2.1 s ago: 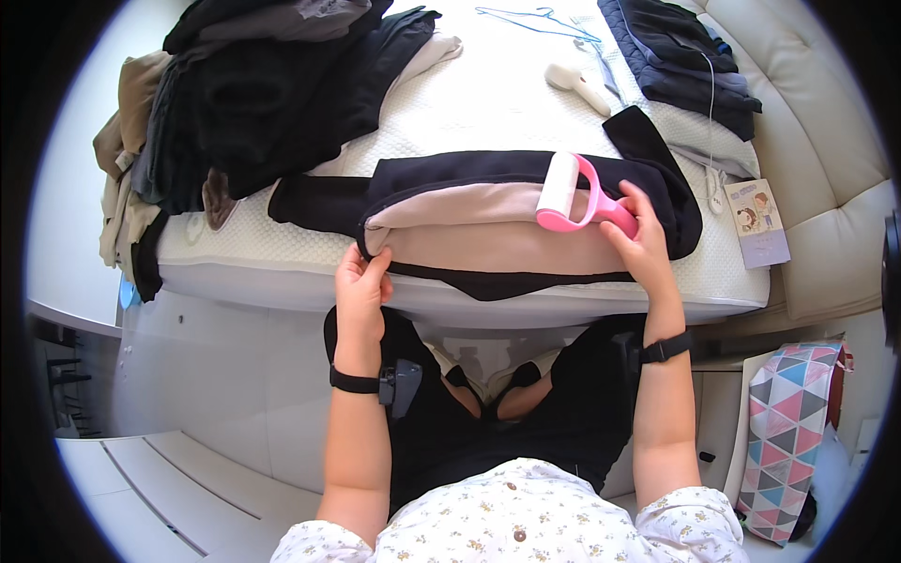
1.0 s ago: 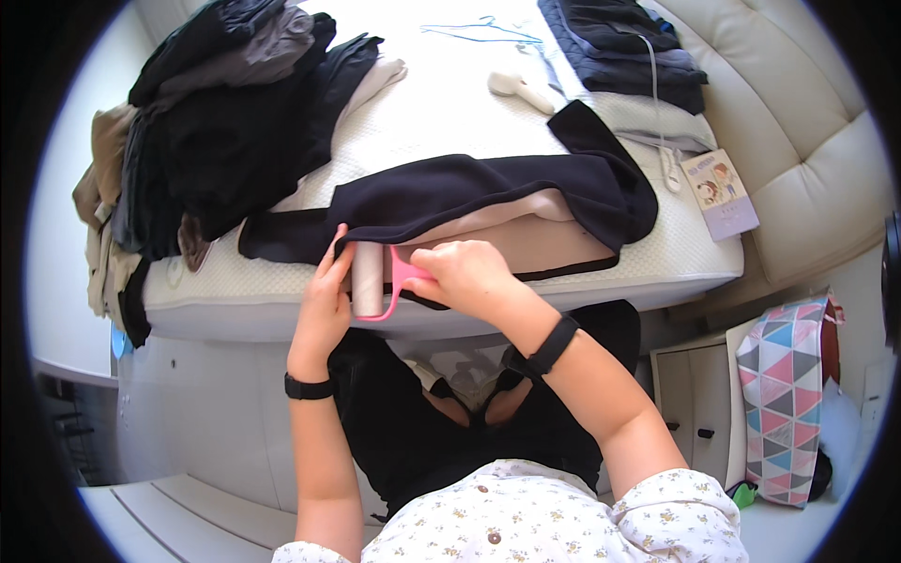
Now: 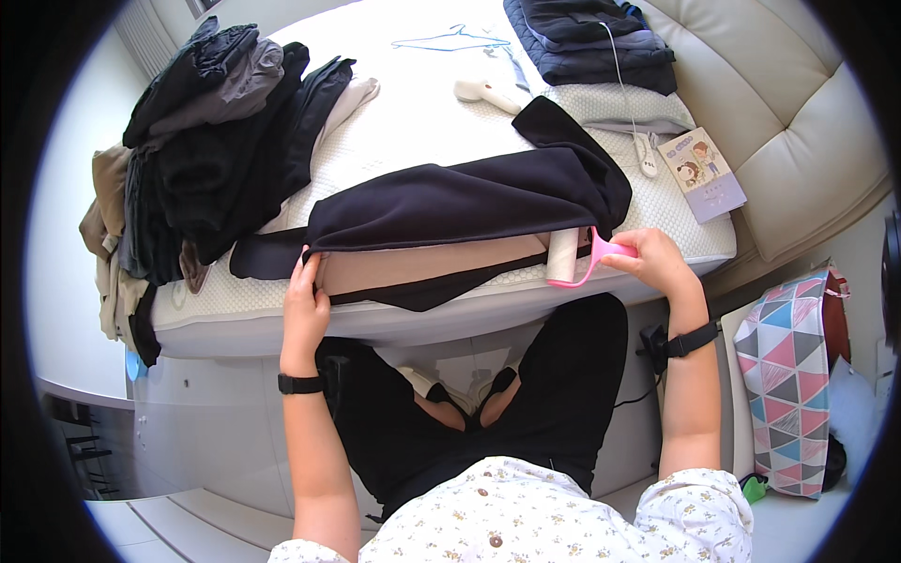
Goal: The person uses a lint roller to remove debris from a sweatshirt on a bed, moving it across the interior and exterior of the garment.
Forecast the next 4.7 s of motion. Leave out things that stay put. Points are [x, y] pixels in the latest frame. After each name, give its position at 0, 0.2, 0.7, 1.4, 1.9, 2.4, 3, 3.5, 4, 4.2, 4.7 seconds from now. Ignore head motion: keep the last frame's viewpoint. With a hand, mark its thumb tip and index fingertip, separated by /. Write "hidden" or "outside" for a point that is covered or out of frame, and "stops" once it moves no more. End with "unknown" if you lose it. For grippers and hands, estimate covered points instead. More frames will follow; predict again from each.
pink lint roller: [579, 256] [582, 256] [574, 258] [609, 256] [646, 280] [592, 278] [549, 248] [605, 197] [644, 177] [601, 187] [605, 199]
black sweatshirt with beige lining: [453, 231] [459, 230] [466, 224] [474, 225] [475, 220] [478, 221] [472, 223] [471, 228] [484, 246] [477, 237] [467, 243]
left hand: [315, 289]/[318, 249] [333, 289]/[329, 266] [427, 302]/[445, 285] [429, 287]/[438, 248] [438, 278]/[438, 223] [439, 280]/[441, 231] [433, 288]/[433, 234] [332, 283]/[347, 245] [264, 273]/[281, 231] [305, 276]/[318, 243] [330, 279]/[330, 255]
right hand: [605, 262]/[618, 255] [607, 261]/[619, 256] [592, 249]/[618, 246] [628, 260]/[656, 266] [670, 282]/[679, 288] [613, 270]/[636, 285] [579, 285]/[593, 258] [610, 219]/[611, 213] [633, 218]/[631, 211] [599, 212]/[599, 216] [621, 225]/[628, 222]

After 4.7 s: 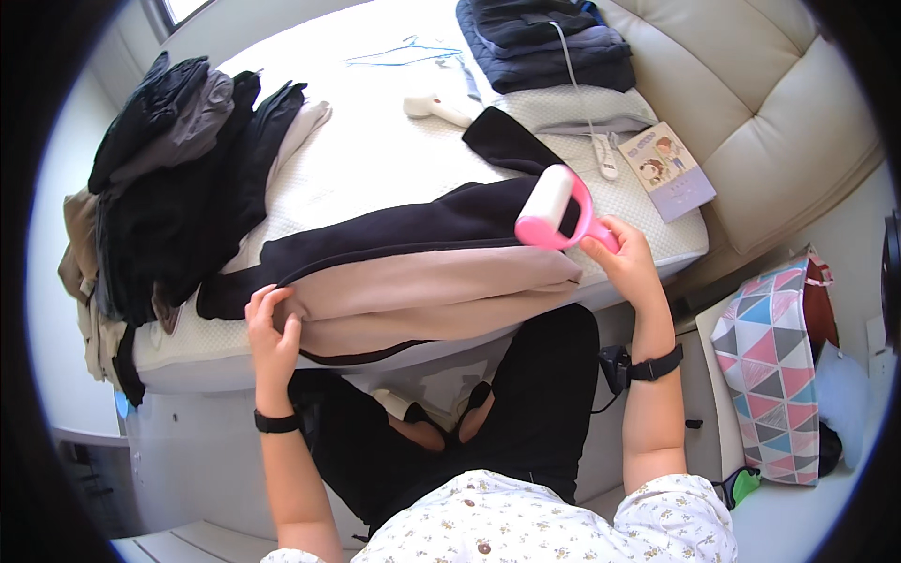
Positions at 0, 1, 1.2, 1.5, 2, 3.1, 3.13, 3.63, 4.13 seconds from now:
pink lint roller: [560, 213] [525, 264] [542, 270] [561, 277] [391, 269] [616, 277] [613, 276] [544, 273] [503, 269]
black sweatshirt with beige lining: [422, 270] [426, 271] [427, 269] [425, 270] [411, 268] [447, 262] [451, 262] [433, 267] [428, 264]
left hand: [290, 318]/[288, 295] [310, 313]/[307, 278] [309, 314]/[306, 277] [309, 314]/[307, 278] [316, 318]/[310, 280] [443, 311]/[435, 259] [447, 308]/[437, 253] [412, 250]/[414, 250] [352, 244]/[354, 235]
right hand: [579, 240]/[587, 234] [559, 269]/[550, 259] [578, 282]/[568, 267] [600, 292]/[590, 273] [434, 274]/[431, 258] [634, 315]/[635, 287] [632, 315]/[633, 287] [529, 320]/[544, 302] [524, 314]/[529, 296]

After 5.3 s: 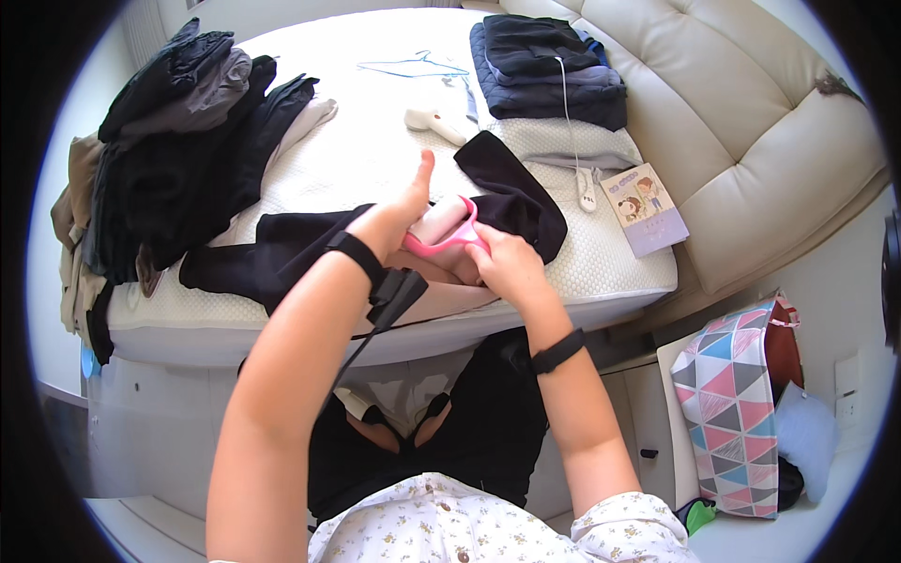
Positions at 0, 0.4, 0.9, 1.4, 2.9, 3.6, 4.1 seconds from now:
pink lint roller: [446, 229] [505, 292] [542, 332] [578, 323] [524, 230] [589, 194] [462, 257]
black sweatshirt with beige lining: [415, 260] [441, 262] [448, 261] [418, 260] [408, 260] [406, 252] [394, 254]
left hand: [434, 153]/[431, 191] [454, 162]/[436, 202] [459, 176]/[446, 215] [480, 296]/[482, 281] [392, 292]/[381, 292] [378, 301]/[371, 267] [375, 310]/[388, 265]
right hand: [476, 246]/[480, 226] [526, 325]/[532, 299] [563, 359]/[569, 335] [594, 355]/[603, 334] [544, 235]/[558, 232] [613, 199]/[619, 214] [492, 248]/[501, 234]

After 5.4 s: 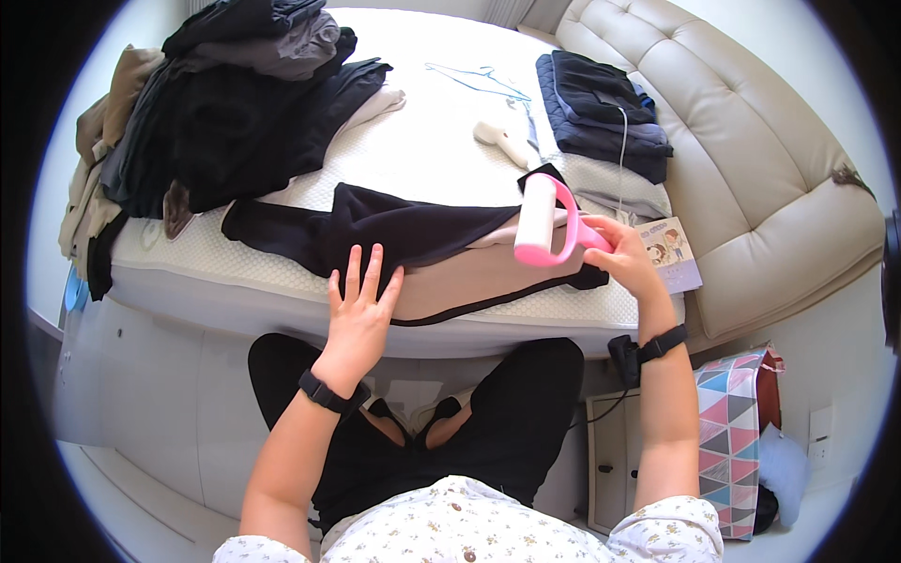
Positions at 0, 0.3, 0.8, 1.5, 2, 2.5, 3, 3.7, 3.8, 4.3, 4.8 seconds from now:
pink lint roller: [553, 225] [494, 183] [454, 141] [557, 161] [491, 193] [454, 275] [529, 279] [538, 236] [538, 235] [452, 265] [572, 237]
black sweatshirt with beige lining: [443, 253] [441, 251] [427, 248] [472, 252] [473, 250] [478, 240] [466, 252] [462, 250] [464, 250] [449, 260] [462, 261]
left hand: [376, 310]/[398, 272] [381, 295]/[380, 242] [348, 287]/[328, 233] [429, 258]/[452, 266] [403, 223]/[449, 217] [393, 234]/[438, 229] [388, 232]/[432, 232] [403, 245]/[431, 243] [428, 273]/[436, 253] [376, 318]/[399, 301] [375, 302]/[388, 292]
right hand: [580, 248]/[576, 226] [504, 227]/[496, 205] [467, 187]/[463, 173] [573, 193]/[572, 190] [509, 231]/[509, 207] [477, 307]/[467, 297] [557, 291]/[566, 308] [557, 234]/[576, 239] [560, 229]/[577, 239] [472, 256]/[498, 241] [592, 233]/[612, 248]

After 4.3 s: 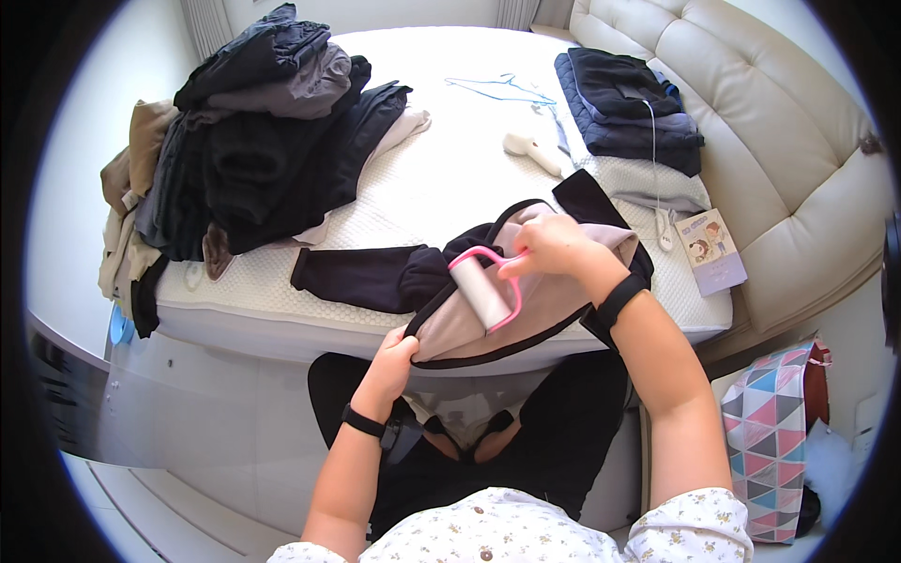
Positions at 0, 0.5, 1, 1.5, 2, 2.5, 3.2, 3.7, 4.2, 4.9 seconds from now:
pink lint roller: [489, 287] [608, 245] [645, 239] [454, 315] [531, 280] [662, 246] [492, 309] [527, 292] [631, 260] [423, 330]
black sweatshirt with beige lining: [486, 281] [498, 283] [502, 286] [494, 300] [488, 300] [497, 295] [509, 295] [489, 296] [492, 290] [508, 298]
left hand: [419, 345]/[440, 326] [416, 331]/[428, 319] [404, 298]/[417, 285] [418, 311]/[429, 310] [395, 315]/[408, 308] [369, 315]/[384, 301] [418, 314]/[427, 304] [374, 305]/[398, 298] [359, 303]/[387, 298] [385, 304]/[404, 292]
right hand: [508, 277]/[532, 258] [626, 239]/[648, 251] [657, 230]/[678, 249] [477, 297]/[508, 276] [543, 282]/[567, 269] [679, 245]/[690, 268] [505, 301]/[534, 287] [536, 288]/[562, 279] [644, 258]/[662, 271] [438, 298]/[466, 298]

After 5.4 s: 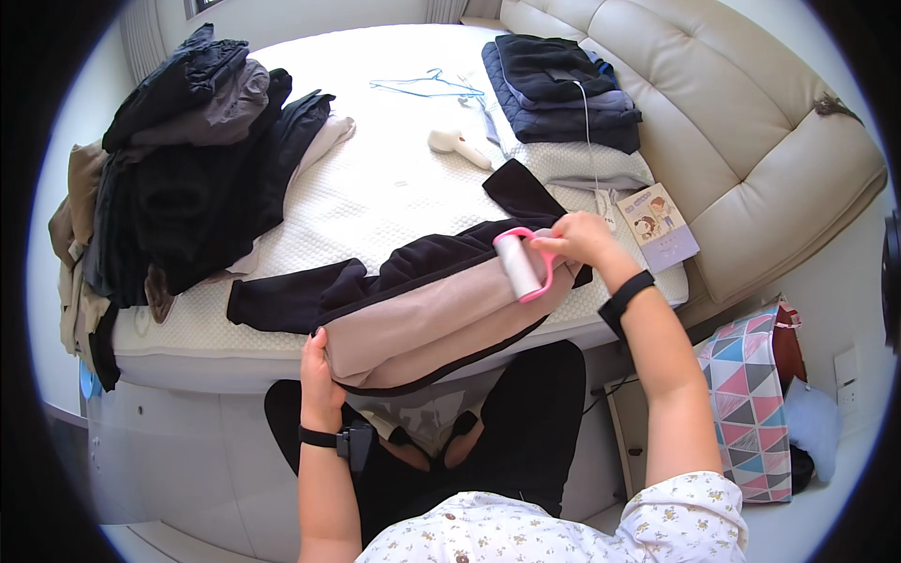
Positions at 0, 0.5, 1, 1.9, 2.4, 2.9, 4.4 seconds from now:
pink lint roller: [527, 262] [567, 252] [614, 260] stops
black sweatshirt with beige lining: [436, 303] [432, 298] [443, 299] [442, 302] [449, 297] [413, 283] [416, 284]
left hand: [318, 327]/[337, 323] [311, 326]/[333, 320] [309, 326]/[332, 319] [321, 352]/[308, 315] [392, 319]/[374, 292] [305, 252]/[328, 248] [411, 337]/[402, 324]
right hand: [532, 248]/[560, 248] [578, 240]/[598, 253] [627, 255]/[641, 277] [619, 268]/[622, 267] [505, 300]/[499, 264] [459, 258]/[443, 227] [439, 342]/[427, 331]

